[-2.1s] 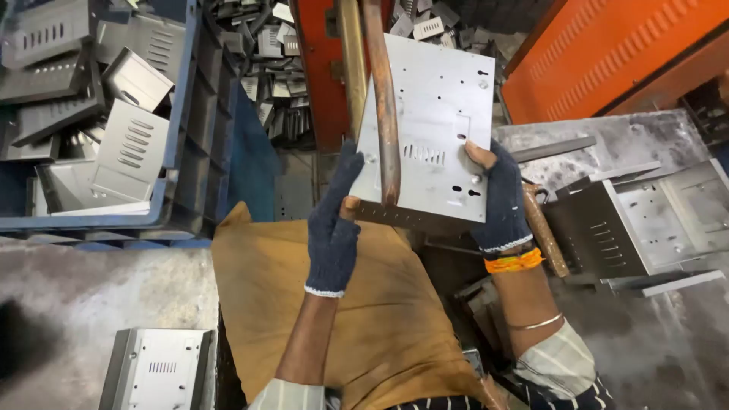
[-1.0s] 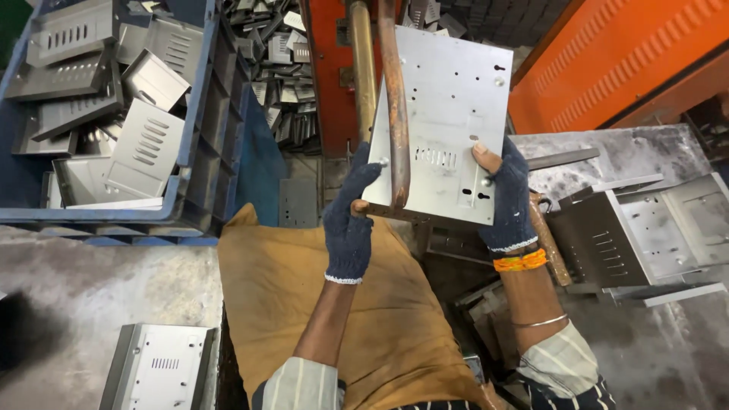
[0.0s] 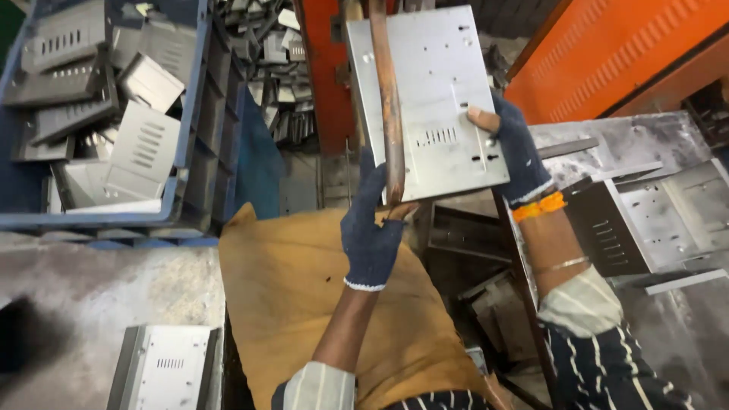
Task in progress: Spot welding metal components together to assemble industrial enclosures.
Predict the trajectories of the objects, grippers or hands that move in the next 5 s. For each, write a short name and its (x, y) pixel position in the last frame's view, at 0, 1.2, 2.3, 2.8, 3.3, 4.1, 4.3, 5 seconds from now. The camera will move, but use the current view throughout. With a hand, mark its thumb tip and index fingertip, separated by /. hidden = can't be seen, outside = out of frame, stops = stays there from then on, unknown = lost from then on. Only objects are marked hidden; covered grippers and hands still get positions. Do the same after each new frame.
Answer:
perforated metal enclosure with louvered end: (427, 105) (418, 122) (459, 223) (490, 168) (482, 165) (402, 279) (428, 281) (377, 193)
left hand: (412, 205)/(382, 170) (353, 223)/(339, 191) (400, 195)/(374, 165) (407, 211)/(372, 138) (403, 207)/(377, 141) (307, 258)/(334, 242) (329, 265)/(336, 294) (402, 167)/(372, 186)
right hand: (475, 114)/(456, 93) (445, 138)/(427, 109) (439, 175)/(447, 192) (429, 160)/(459, 184) (428, 161)/(453, 182) (460, 232)/(449, 247) (497, 239)/(470, 233) (429, 223)/(439, 161)

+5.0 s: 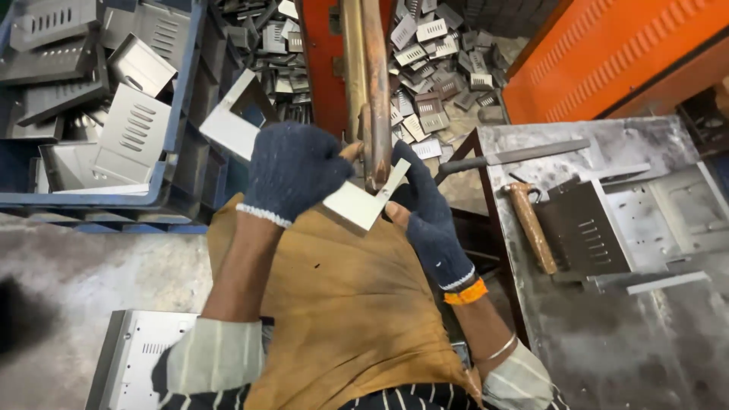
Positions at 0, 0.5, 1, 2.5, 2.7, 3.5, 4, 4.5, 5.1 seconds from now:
perforated metal enclosure with louvered end: (302, 165) (291, 134) (293, 139) (704, 196) (639, 210) (613, 227) stops
perforated bent metal chassis: (134, 355) (134, 355) (134, 355) (134, 355) (134, 355) (104, 393) (55, 400) (211, 257) (273, 107)
small louvered metal end panel: (132, 137) (132, 137) (132, 137) (132, 137) (132, 137) (132, 137) (132, 137) (128, 127) outside
left hand: (361, 150)/(332, 169) (349, 150)/(330, 151) (350, 147)/(335, 146) (587, 306)/(606, 297) (501, 288)/(504, 276) (175, 362)/(172, 364) (175, 366)/(155, 339) (141, 155)/(81, 122) outside/(12, 138)
right hand: (387, 207)/(400, 147) (376, 196)/(393, 132) (376, 200)/(392, 145) outside (723, 244)/(707, 258) (199, 333)/(202, 326) (168, 347)/(102, 322) (322, 283)/(340, 265) (381, 271)/(394, 235)

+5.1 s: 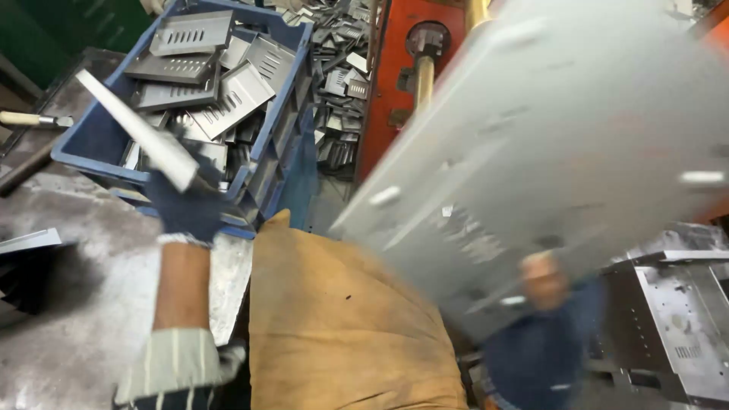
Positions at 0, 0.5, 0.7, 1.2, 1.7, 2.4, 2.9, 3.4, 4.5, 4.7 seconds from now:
perforated bent metal chassis: (535, 171) (518, 220) (481, 234) (481, 245) (500, 230) (523, 178) (525, 178) (529, 177) (532, 186) (515, 205)
small louvered metal end panel: (142, 131) (348, 233) (378, 254) (398, 267) (413, 255) (427, 190) (430, 185) (434, 186) (439, 234) (448, 239)
left hand: (159, 134)/(167, 127) (328, 229)/(383, 222) (356, 238)/(396, 251) (380, 240)/(396, 264) (412, 260)/(400, 235) (448, 238)/(405, 179) (451, 227)/(405, 175) (454, 225)/(409, 174) (378, 190)/(392, 178) (336, 168)/(357, 151)
right hand: (457, 316)/(472, 285) (520, 252)/(508, 229) (483, 275)/(478, 256) (465, 288)/(472, 262) (482, 278)/(485, 250) (492, 222)/(491, 200) (496, 222)/(496, 201) (495, 220)/(490, 204) (500, 236)/(507, 209) (509, 253)/(504, 224)

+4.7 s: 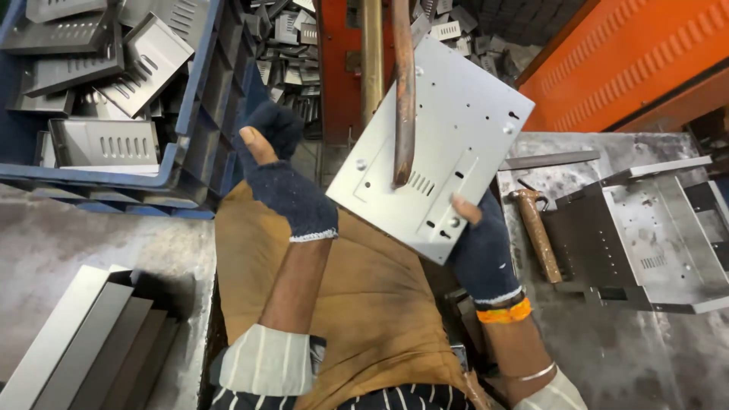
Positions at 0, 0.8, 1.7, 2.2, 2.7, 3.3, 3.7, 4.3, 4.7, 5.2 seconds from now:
perforated bent metal chassis: (433, 150) (453, 126) (453, 122) (438, 106) (433, 103) (417, 108) (376, 111) (429, 175) (438, 183) (474, 163)
small louvered metal end panel: (384, 198) (428, 215) (431, 213) hidden hidden hidden hidden (385, 212) (382, 169) (382, 179)
left hand: (242, 135)/(269, 109) (372, 184)/(388, 173) (387, 202)/(395, 181) (394, 208)/(389, 163) (394, 202)/(368, 150) (361, 208)/(347, 161) (319, 205)/(306, 164) (378, 195)/(343, 174) (393, 179)/(376, 134) (401, 203)/(377, 131)
right hand: (456, 201)/(451, 167) (478, 157)/(473, 137) (480, 157)/(483, 130) (478, 120)/(461, 107) (473, 118)/(456, 101) (460, 129)/(441, 106) (420, 133)/(414, 108) (463, 190)/(469, 173) (430, 148)/(443, 178) (431, 155)/(449, 174)

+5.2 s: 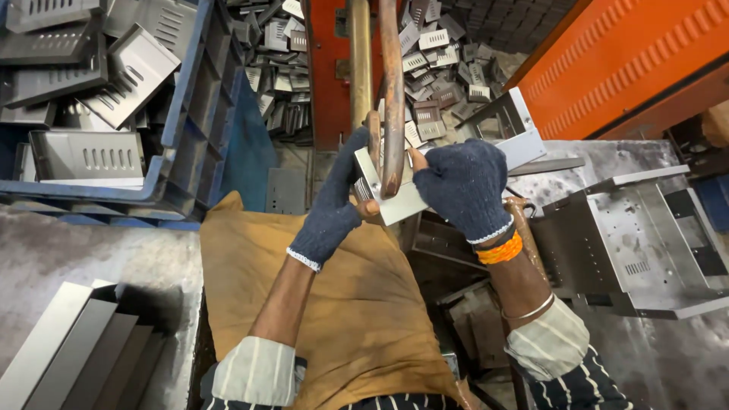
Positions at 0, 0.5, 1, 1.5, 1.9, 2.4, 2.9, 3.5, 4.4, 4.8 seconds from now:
perforated bent metal chassis: (456, 165) (451, 164) (453, 167) (344, 266) (358, 254) (326, 200) (308, 157) (315, 148) (329, 143) (329, 151)
small louvered metal end panel: (366, 182) (364, 181) (361, 184) (342, 266) (361, 258) (412, 225) (402, 183) (402, 183) (411, 169) (415, 188)
left hand: (385, 206)/(361, 135) (378, 201)/(364, 155) (328, 189)/(359, 133) (274, 245)/(297, 240) (283, 243)/(287, 272) (363, 179)/(339, 203) (360, 160)/(327, 166) (359, 161)/(339, 162) (370, 144)/(347, 148) (377, 153)/(344, 161)
right hand: (414, 158)/(432, 176) (415, 170)/(433, 180) (411, 171)/(428, 178) (422, 233)/(414, 255) (434, 252)/(437, 239) (432, 227)/(428, 191) (387, 208)/(402, 145) (392, 211)/(406, 157) (413, 170)/(414, 131) (416, 186)/(429, 137)

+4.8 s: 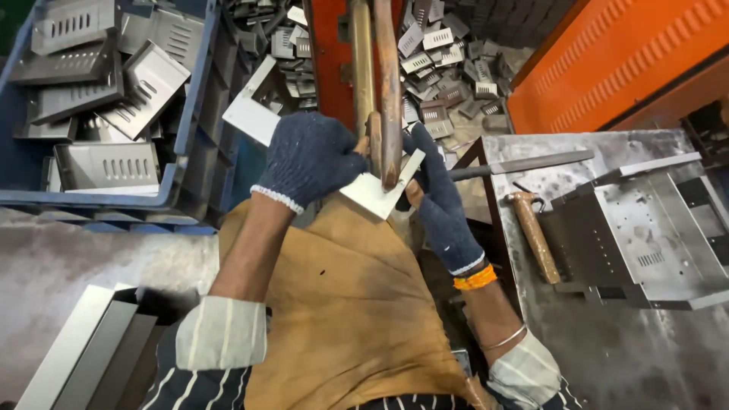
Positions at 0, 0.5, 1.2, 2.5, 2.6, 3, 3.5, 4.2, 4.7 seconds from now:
perforated bent metal chassis: (319, 148) (336, 237) outside hidden hidden hidden hidden hidden hidden
small louvered metal end panel: (404, 182) (428, 246) hidden hidden hidden hidden hidden hidden hidden
perforated bent metal chassis: (66, 345) (66, 345) hidden (63, 388) (63, 382) (27, 331) (269, 219) (283, 223) (468, 133)
small louvered metal end panel: (142, 90) (142, 90) (142, 90) (142, 90) (142, 90) (142, 90) (155, 94) (117, 68) (233, 246)
left hand: (367, 148)/(334, 157) (384, 237)/(363, 242) (615, 312)/(631, 268) (102, 368)/(48, 406) (100, 365)/(51, 392) (102, 385)/(74, 333) (139, 171)/(123, 133) (98, 122)/(82, 135) (198, 252)/(227, 239)
right hand: (404, 180)/(417, 130) (435, 271)/(440, 188) outside (236, 326)/(237, 317) (222, 333)/(221, 322) (130, 349)/(56, 323) (297, 272)/(315, 233) (311, 282)/(334, 256) (423, 359)/(431, 315)

